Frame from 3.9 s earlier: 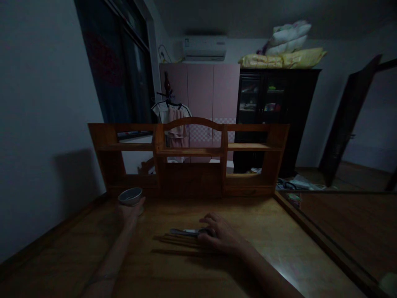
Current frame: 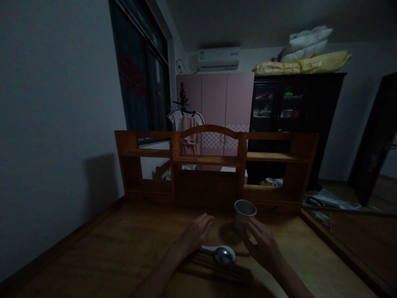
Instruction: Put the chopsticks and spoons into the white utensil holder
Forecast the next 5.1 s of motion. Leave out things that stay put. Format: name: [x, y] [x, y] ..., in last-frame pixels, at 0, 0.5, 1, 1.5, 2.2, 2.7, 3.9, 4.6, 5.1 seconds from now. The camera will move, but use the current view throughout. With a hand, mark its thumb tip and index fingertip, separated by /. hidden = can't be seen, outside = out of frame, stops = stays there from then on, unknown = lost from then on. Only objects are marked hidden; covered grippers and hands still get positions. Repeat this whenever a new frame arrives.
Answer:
wooden chopstick: hidden hidden hidden [195, 208] [196, 208] [200, 207] [207, 211] stops
wooden chopstick: hidden hidden hidden hidden [221, 261] [226, 211] [209, 211] stops
left hand: [211, 224]/[217, 221] [230, 269]/[222, 247] [221, 240]/[221, 240] [198, 211]/[201, 206] [198, 208]/[198, 201] [202, 210]/[202, 201] [209, 219]/[212, 214] [210, 219]/[213, 222] [209, 220]/[215, 218]
right hand: [244, 232]/[238, 226] [245, 256]/[236, 244] [244, 247]/[240, 244] [235, 232]/[236, 213] [240, 269]/[237, 265] [233, 178]/[232, 180] [209, 192]/[211, 195] [210, 191]/[215, 198] [212, 191]/[208, 190]

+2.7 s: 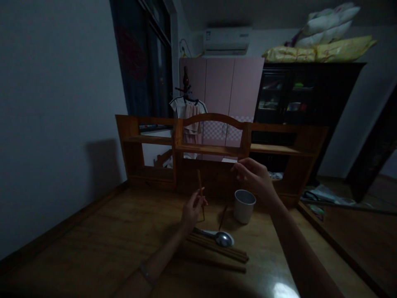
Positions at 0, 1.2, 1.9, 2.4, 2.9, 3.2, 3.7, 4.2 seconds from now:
wooden chopstick: [202, 195] [209, 198] [209, 199] [209, 200] [210, 200] [210, 200] [209, 198] [211, 195]
wooden chopstick: [228, 199] [211, 199] [211, 199] [212, 200] [212, 200] [212, 200] [211, 198] [213, 195]
left hand: [203, 197]/[203, 189] [210, 206]/[212, 202] [211, 206]/[214, 209] [210, 207]/[215, 205] [210, 206]/[215, 206] [210, 206]/[215, 206] [209, 205]/[214, 210] [211, 207]/[213, 210]
right hand: [238, 167]/[236, 170] [212, 180]/[213, 184] [213, 179]/[217, 186] [215, 179]/[210, 179] [218, 179]/[213, 173] [219, 179]/[213, 173] [217, 180]/[220, 177] [221, 179]/[224, 177]

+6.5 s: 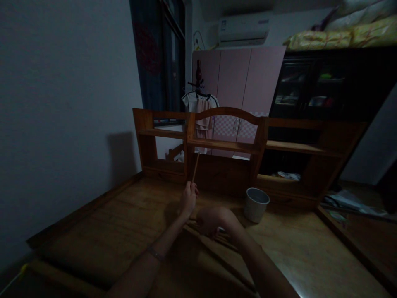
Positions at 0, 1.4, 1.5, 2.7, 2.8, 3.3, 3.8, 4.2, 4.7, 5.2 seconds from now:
wooden chopstick: [194, 178] [214, 188] [215, 189] [220, 193] [220, 193] [219, 193] [213, 189] stops
wooden chopstick: hidden [226, 244] [226, 244] [226, 244] [226, 244] [226, 244] [226, 244] [223, 246] [222, 244] [228, 209]
wooden chopstick: [214, 231] [219, 189] [218, 190] [222, 194] [222, 194] [222, 193] [216, 188] stops
left hand: [193, 183]/[196, 187] [215, 197]/[215, 194] [216, 198]/[217, 196] [220, 203]/[222, 203] [220, 203]/[223, 203] [221, 205]/[222, 204] [217, 203]/[218, 201] stops
right hand: [206, 235]/[206, 236] [219, 197]/[216, 197] [218, 196]/[217, 195] [220, 180]/[226, 181] [221, 180]/[225, 180] [219, 180]/[224, 181] [217, 227]/[214, 226] [211, 241]/[205, 227] [213, 237]/[211, 234] [224, 205]/[220, 203]

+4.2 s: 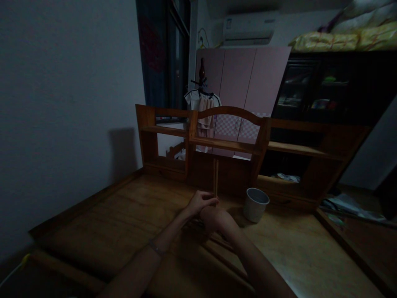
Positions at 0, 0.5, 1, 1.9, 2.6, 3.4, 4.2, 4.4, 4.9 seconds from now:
wooden chopstick: [214, 187] [213, 186] [213, 186] [221, 189] [217, 185] [221, 190] [238, 224] [232, 227] [230, 226]
wooden chopstick: [221, 244] [221, 242] [228, 207] [235, 196] [229, 182] [223, 191] [265, 170] [259, 170] [232, 180]
wooden chopstick: [217, 187] [216, 186] [216, 186] [224, 189] [219, 185] [221, 190] [263, 168] [258, 168] [230, 179]
left hand: [218, 200]/[219, 200] [218, 200]/[218, 200] [218, 199]/[218, 199] [222, 206]/[222, 203] [222, 202]/[221, 198] [222, 206]/[222, 204] [223, 220]/[224, 217] [220, 221]/[220, 218] [217, 200]/[219, 193]
right hand: [210, 239]/[205, 225] [212, 235]/[210, 232] [225, 204]/[220, 202] [226, 196]/[224, 196] [227, 175]/[227, 174] [222, 183]/[225, 187] [271, 162]/[268, 163] [265, 162]/[262, 165] [232, 173]/[232, 176]

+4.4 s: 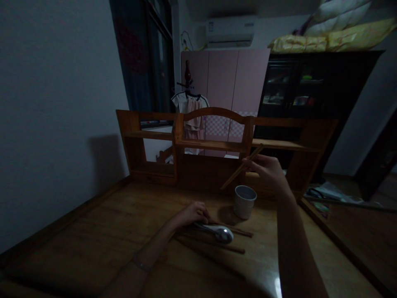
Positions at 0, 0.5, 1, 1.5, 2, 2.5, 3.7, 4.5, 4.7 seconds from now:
wooden chopstick: [243, 168] [218, 180] [211, 190] stops
wooden chopstick: [241, 166] [216, 179] [209, 190] stops
left hand: [210, 222]/[211, 219] [206, 201]/[208, 194] [214, 207]/[213, 207] stops
right hand: [247, 160]/[245, 162] [217, 173]/[218, 176] [206, 183]/[209, 185] [210, 182]/[212, 184] stops

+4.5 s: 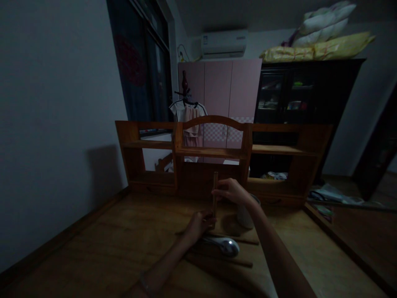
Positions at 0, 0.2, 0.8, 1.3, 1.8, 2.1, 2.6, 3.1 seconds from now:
wooden chopstick: [216, 199] [215, 200] [273, 174] [251, 187] [252, 189] [248, 190] stops
wooden chopstick: [214, 199] [214, 200] [272, 173] [249, 187] [250, 189] [246, 190] stops
left hand: [217, 219]/[216, 220] [217, 219]/[216, 220] [208, 207]/[214, 213] [209, 208]/[213, 220] [209, 208]/[213, 221] [210, 208]/[214, 222] stops
right hand: [213, 192]/[215, 194] [212, 193]/[214, 195] [278, 169]/[275, 168] [249, 182]/[251, 187] [250, 185]/[253, 191] [246, 187]/[249, 192] [245, 187]/[247, 191] [243, 188]/[245, 192]

